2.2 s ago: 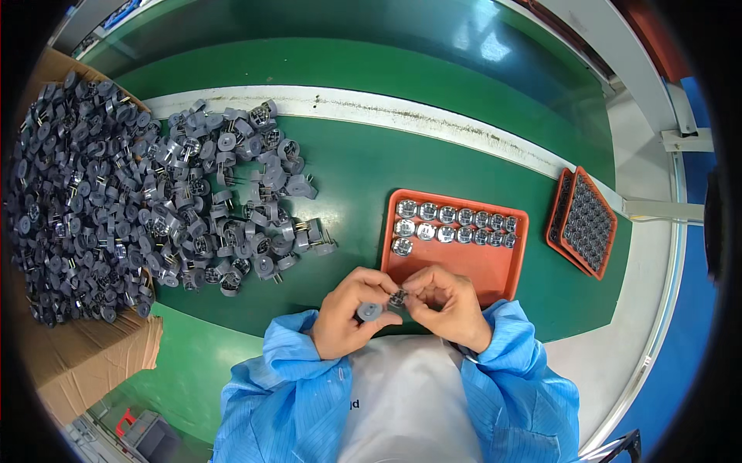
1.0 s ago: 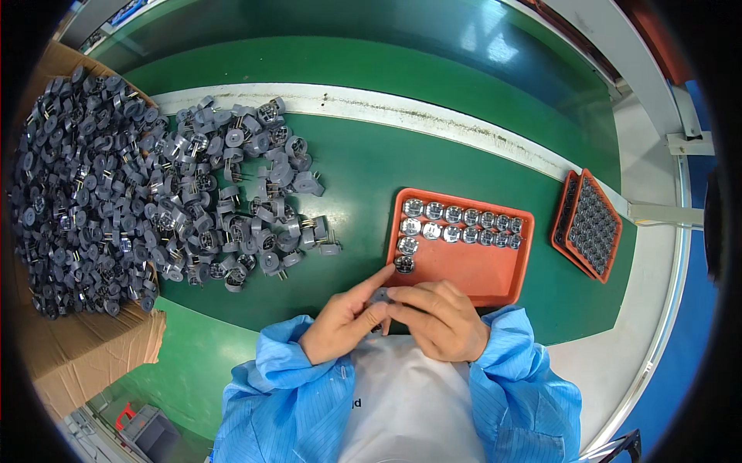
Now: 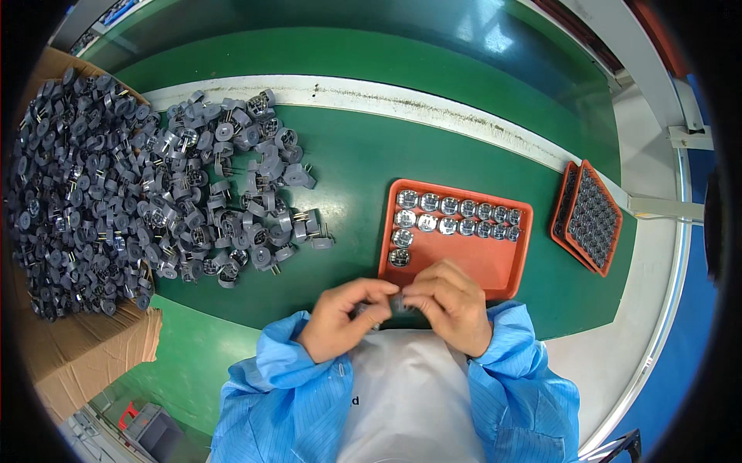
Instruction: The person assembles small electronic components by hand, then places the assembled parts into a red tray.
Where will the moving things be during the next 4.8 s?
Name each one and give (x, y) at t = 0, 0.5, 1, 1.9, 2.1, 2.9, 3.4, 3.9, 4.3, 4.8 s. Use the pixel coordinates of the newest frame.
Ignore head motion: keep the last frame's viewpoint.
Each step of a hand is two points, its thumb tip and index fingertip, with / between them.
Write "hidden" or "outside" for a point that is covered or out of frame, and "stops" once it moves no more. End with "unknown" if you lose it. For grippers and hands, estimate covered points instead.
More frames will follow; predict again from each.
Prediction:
round gray plug component: (397, 303) (394, 279) stops
round gray plug component: hidden hidden hidden (430, 257) (431, 256) (423, 239) stops
round gray plug component: hidden hidden hidden hidden hidden hidden hidden (411, 292) (406, 299) (420, 259)
handful of gray plug components: (364, 310) (353, 289) (370, 300) hidden hidden (363, 289) (373, 300) (381, 310) (382, 304) (363, 303)
left hand: (385, 306)/(390, 290) (339, 272)/(365, 251) (384, 310)/(383, 286) (390, 297)/(389, 285) (393, 295)/(394, 282) (349, 281)/(371, 249) (392, 323)/(404, 270) (411, 314)/(420, 268) (410, 311)/(404, 283) (376, 316)/(396, 252)
right hand: (407, 301)/(409, 291) (402, 280)/(405, 268) (391, 325)/(393, 304) (443, 275)/(444, 262) (442, 273)/(440, 261) (432, 257)/(432, 249) (415, 316)/(395, 294) (421, 293)/(412, 294) (422, 293)/(429, 287) (434, 258)/(438, 252)

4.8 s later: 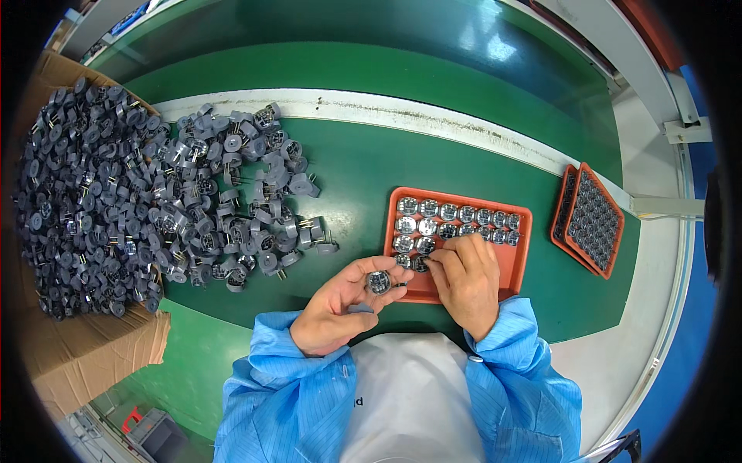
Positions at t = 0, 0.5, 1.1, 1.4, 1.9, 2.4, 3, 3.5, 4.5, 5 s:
round gray plug component: (378, 281) (400, 329) (417, 281) stops
round gray plug component: hidden hidden hidden hidden hidden hidden (409, 298) (423, 278) (446, 245) hidden
handful of gray plug components: (363, 306) (382, 336) hidden hidden hidden hidden hidden hidden hidden hidden
left hand: (377, 319)/(395, 257) (405, 344)/(424, 314) (395, 303)/(397, 288) (405, 312)/(414, 293) (400, 304)/(407, 287) (395, 298)/(398, 288) (403, 304)/(407, 277) (403, 318)/(421, 290) (276, 272)/(231, 264) (226, 225)/(177, 200)
right hand: (434, 263)/(437, 256) (420, 340)/(407, 323) (428, 284)/(430, 277) (430, 276)/(437, 262) (431, 268)/(436, 260) (426, 294)/(434, 282) (415, 306)/(423, 290) (421, 318)/(418, 307) (454, 247)/(459, 239) (456, 251)/(457, 247)

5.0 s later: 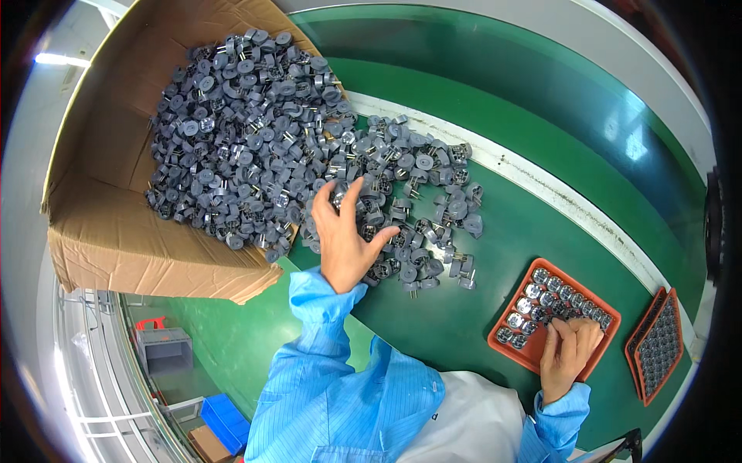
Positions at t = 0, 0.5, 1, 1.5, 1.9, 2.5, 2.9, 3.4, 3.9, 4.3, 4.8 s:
round gray plug component: hidden hidden hidden hidden hidden hidden (488, 347) (514, 346) (536, 345) (537, 335) (539, 333)
handful of gray plug components: hidden (366, 204) (337, 201) (363, 196) (453, 296) (473, 316) (470, 340) (482, 360) (479, 352) (479, 342) (483, 352)
left hand: (385, 224)/(355, 183) (375, 211)/(369, 188) (353, 196)/(338, 177) (340, 174)/(339, 162) (439, 252)/(447, 236) (479, 336)/(485, 294) (473, 362)/(491, 329) (479, 383)/(501, 361) (473, 371)/(488, 336) (477, 368)/(491, 324) (480, 371)/(498, 333)
right hand: (555, 328)/(559, 324) (548, 332)/(555, 325) (547, 332)/(551, 325) (547, 332)/(550, 326) (494, 355)/(521, 324) (475, 362)/(474, 341) (490, 363)/(499, 341) (495, 377)/(504, 363) (542, 350)/(545, 347) (543, 340)/(549, 335) (492, 391)/(506, 366)

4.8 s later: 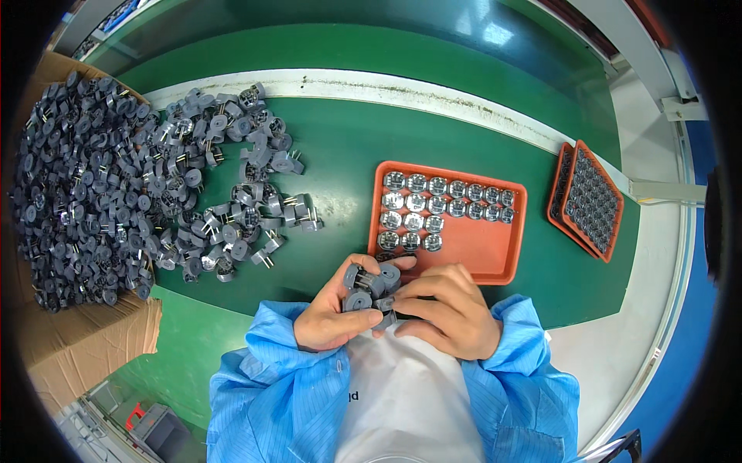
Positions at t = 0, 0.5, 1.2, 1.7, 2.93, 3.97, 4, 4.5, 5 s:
round gray plug component: hidden hidden hidden hidden (397, 311) (452, 228) stops
handful of gray plug components: (371, 292) (383, 306) (386, 308) (387, 311) (371, 303) (384, 296) (385, 295) (391, 299) (398, 311)
left hand: (379, 313)/(378, 265) (392, 333)/(394, 287) (404, 330)/(394, 289) (403, 339)/(393, 295) (400, 330)/(381, 290) (396, 322)/(401, 277) (397, 322)/(404, 274) (402, 326)/(413, 259) (406, 336)/(419, 254)
right hand: (406, 328)/(402, 299) (411, 334)/(398, 311) (414, 334)/(414, 312) (412, 332)/(415, 311) (442, 255)/(453, 249) (463, 228)/(466, 224) (462, 226)/(466, 222) (461, 231)/(464, 220) (428, 302)/(408, 289)

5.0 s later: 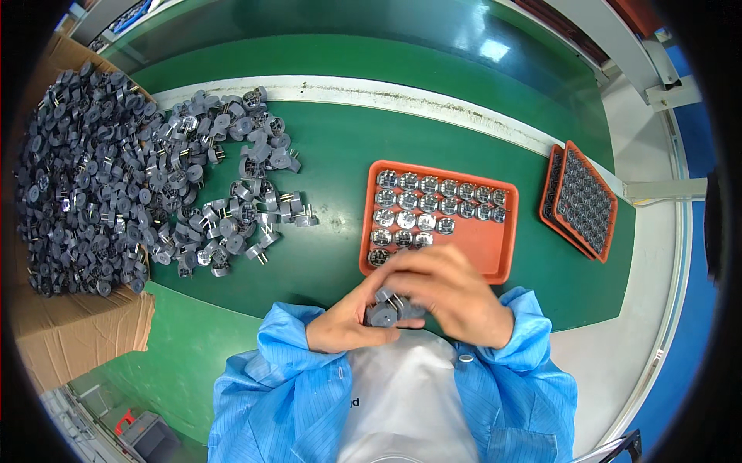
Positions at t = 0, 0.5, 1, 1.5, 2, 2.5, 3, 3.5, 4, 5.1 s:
round gray plug component: hidden hidden hidden (409, 307) (418, 314) (472, 247) (455, 266) (442, 260) stops
round gray plug component: hidden hidden hidden hidden hidden hidden (408, 305) (405, 296) (477, 246) (463, 228)
handful of gray plug components: (390, 309) (399, 327) (391, 307) (382, 307) (382, 315) (392, 317) (384, 306) (379, 302) (378, 308) (381, 290)
left hand: (398, 334)/(410, 252) (406, 332)/(422, 290) (403, 325)/(412, 291) (411, 318)/(405, 282) (411, 331)/(411, 299) (412, 334)/(415, 308) (398, 313)/(410, 287) (402, 302)/(405, 285) (405, 312)/(406, 302) (401, 287)/(409, 275)
right hand: (420, 298)/(399, 283) (426, 316)/(417, 298) (459, 248)/(460, 240) (443, 264)/(451, 253) (419, 335)/(413, 302) (471, 265)/(469, 246) (461, 263)/(463, 259) (432, 296)/(437, 267) (459, 264)/(466, 242) (464, 243)/(467, 232)

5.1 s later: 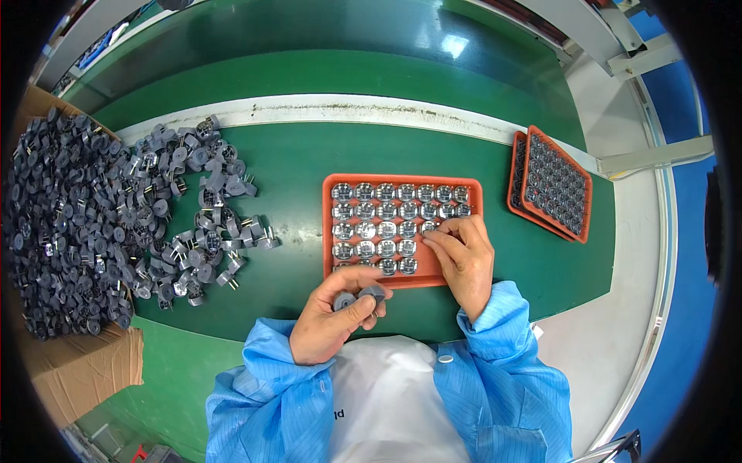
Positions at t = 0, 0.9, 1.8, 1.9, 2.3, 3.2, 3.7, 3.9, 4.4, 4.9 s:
round gray plug component: (373, 294) (379, 294) (426, 247) stops
round gray plug component: hidden hidden (385, 300) (387, 299) (384, 319) (429, 284) (426, 266) stops
round gray plug component: hidden hidden hidden hidden hidden (382, 319) (387, 305) (388, 307) (409, 300) (444, 230)
handful of gray plug components: (349, 302) (347, 312) (376, 311) (375, 311) (372, 330) (378, 322) (375, 312) (371, 315) (378, 313) (386, 311)
left hand: (369, 297)/(376, 284) (387, 313)/(378, 281) (393, 325)/(398, 283) (395, 321)/(396, 277) (392, 332)/(401, 293) (384, 318)/(391, 302) (395, 322)/(401, 297) (397, 327)/(398, 303) (397, 323)/(407, 312) (393, 335)/(412, 284)
right hand: (432, 244)/(432, 234) (388, 312)/(392, 299) (436, 246)/(439, 240) (435, 247)/(438, 239) (401, 325)/(392, 317) (439, 282)/(436, 272) (434, 267)/(434, 258) (424, 293)/(419, 274) (416, 296)/(412, 284) (453, 229)/(455, 222)

